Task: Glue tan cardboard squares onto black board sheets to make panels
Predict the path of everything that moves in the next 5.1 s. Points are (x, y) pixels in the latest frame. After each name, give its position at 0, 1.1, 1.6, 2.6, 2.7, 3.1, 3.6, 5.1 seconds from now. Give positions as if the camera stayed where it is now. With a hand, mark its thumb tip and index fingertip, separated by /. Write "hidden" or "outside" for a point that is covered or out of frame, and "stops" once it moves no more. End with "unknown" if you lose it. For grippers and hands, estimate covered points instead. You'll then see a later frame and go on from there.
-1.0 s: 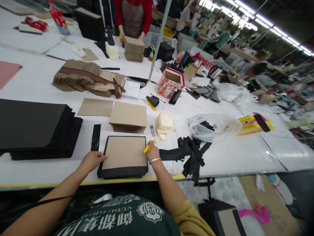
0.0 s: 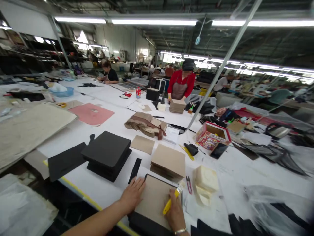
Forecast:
yellow-handled glue brush: (172, 199) (197, 203) outside (200, 212) (194, 207) (185, 196) (184, 193) (173, 196)
black fabric strip: outside outside outside (168, 201) (165, 194) (163, 186) (162, 185) (161, 183)
left hand: (143, 199)/(146, 185) (157, 232)/(160, 220) (158, 227)/(160, 218) (158, 202)/(156, 204) (155, 191)/(151, 194) (150, 180)/(145, 186) (150, 179)/(145, 184) (162, 207)/(164, 189)
right hand: (169, 202)/(168, 191) (195, 198)/(193, 201) outside (191, 207)/(194, 205) (186, 202)/(188, 201) (178, 193)/(180, 192) (177, 191)/(180, 189) (172, 200)/(168, 192)

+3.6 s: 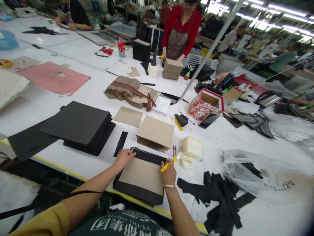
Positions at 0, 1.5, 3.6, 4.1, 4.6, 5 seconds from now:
yellow-handled glue brush: (170, 163) (159, 166) (186, 190) (195, 169) (204, 172) (214, 175)
black board sheet: (78, 122) (78, 122) (142, 178) (144, 175) stops
left hand: (136, 153)/(130, 158) (147, 177)/(150, 162) (122, 182)/(117, 176) (125, 183)/(125, 172) (127, 176)/(127, 167) (151, 158)/(156, 150)
right hand: (163, 162)/(166, 160) (157, 170)/(154, 164) (174, 188)/(176, 183) (192, 167)/(189, 167) unknown

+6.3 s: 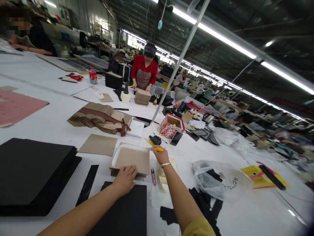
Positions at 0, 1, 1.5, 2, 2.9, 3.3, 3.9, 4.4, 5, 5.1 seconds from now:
yellow-handled glue brush: (155, 146) (174, 197) (163, 189) (161, 193) (151, 210) (149, 208) (148, 207) (147, 204) stops
tan cardboard square: (132, 159) (134, 160) (129, 149) (128, 180) (118, 214) (118, 210) stops
left hand: (134, 182)/(138, 171) (133, 172)/(134, 168) (123, 161)/(122, 159) (94, 184)/(99, 174) (94, 207)/(92, 215) (94, 205)/(92, 213) (98, 206)/(94, 213) (95, 205)/(92, 212) stops
right hand: (153, 149)/(152, 149) (171, 192)/(167, 186) (156, 184)/(157, 184) (154, 192)/(157, 190) (144, 209)/(146, 209) (144, 205)/(146, 203) (145, 204)/(146, 203) (143, 202)/(145, 201) stops

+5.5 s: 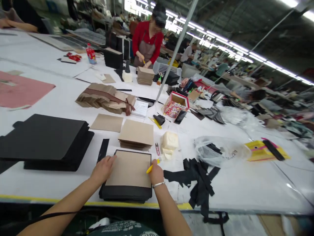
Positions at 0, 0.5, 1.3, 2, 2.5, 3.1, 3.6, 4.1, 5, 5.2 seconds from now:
yellow-handled glue brush: (153, 166) (157, 167) (138, 154) (174, 184) (171, 182) (175, 182) (173, 182) (179, 183) (166, 172) (161, 164)
black fabric strip: (177, 176) (177, 176) (177, 176) (177, 176) (177, 176) (177, 176) (177, 176) (175, 179) (150, 177) (136, 168)
left hand: (113, 165)/(118, 160) (133, 182)/(133, 167) (133, 184)/(134, 169) unknown
right hand: (152, 166)/(153, 165) (152, 162)/(154, 157) (137, 152)/(136, 155) (173, 185)/(171, 182) (170, 182)/(171, 179) (173, 184)/(172, 180) (170, 184)/(171, 178) (176, 185)/(175, 181) (157, 172)/(161, 170) (156, 163)/(157, 163)

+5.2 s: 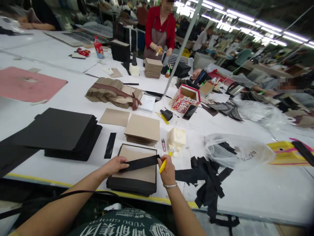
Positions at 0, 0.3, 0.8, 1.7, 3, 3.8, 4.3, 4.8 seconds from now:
yellow-handled glue brush: (166, 161) (160, 154) (158, 152) (159, 150) (156, 171) (162, 171) (144, 150) (123, 163)
black fabric strip: (139, 163) (138, 152) (139, 149) (140, 149) (136, 153) hidden hidden hidden
black board sheet: (55, 128) (55, 128) (55, 128) (55, 128) (43, 127) (135, 168) (133, 169) (133, 169)
left hand: (132, 166)/(130, 167) (125, 148)/(121, 153) (126, 144)/(123, 149) (125, 144)/(121, 147) (2, 132)/(6, 132) (118, 170)/(113, 170) (139, 188)/(144, 180) (134, 189)/(142, 181)
right hand: (160, 159)/(162, 160) (154, 153)/(156, 153) (153, 151)/(155, 150) (155, 151)/(157, 148) (147, 169)/(150, 163) (156, 170)/(159, 167) (141, 148)/(140, 149) (121, 164)/(119, 165)

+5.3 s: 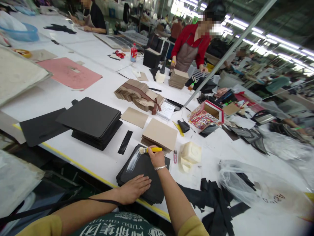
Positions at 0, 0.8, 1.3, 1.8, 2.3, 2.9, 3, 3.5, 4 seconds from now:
yellow-handled glue brush: (151, 150) (167, 193) (181, 200) (152, 162) (131, 179) (160, 156) (151, 154) (190, 164) (177, 145)
left hand: (141, 192)/(152, 186) (142, 193)/(152, 188) (143, 194)/(153, 189) (143, 140)/(146, 139) (138, 149)/(143, 147) (145, 185)/(151, 181) (146, 193)/(154, 184) (152, 167)/(155, 163) (152, 130)/(150, 130)
right hand: (150, 147)/(149, 149) (165, 193)/(163, 188) (176, 196)/(173, 193) (148, 163)/(146, 159) (128, 181)/(128, 178) (159, 151)/(156, 153) (152, 150)/(149, 152) (188, 162)/(185, 158) (174, 144)/(175, 142)

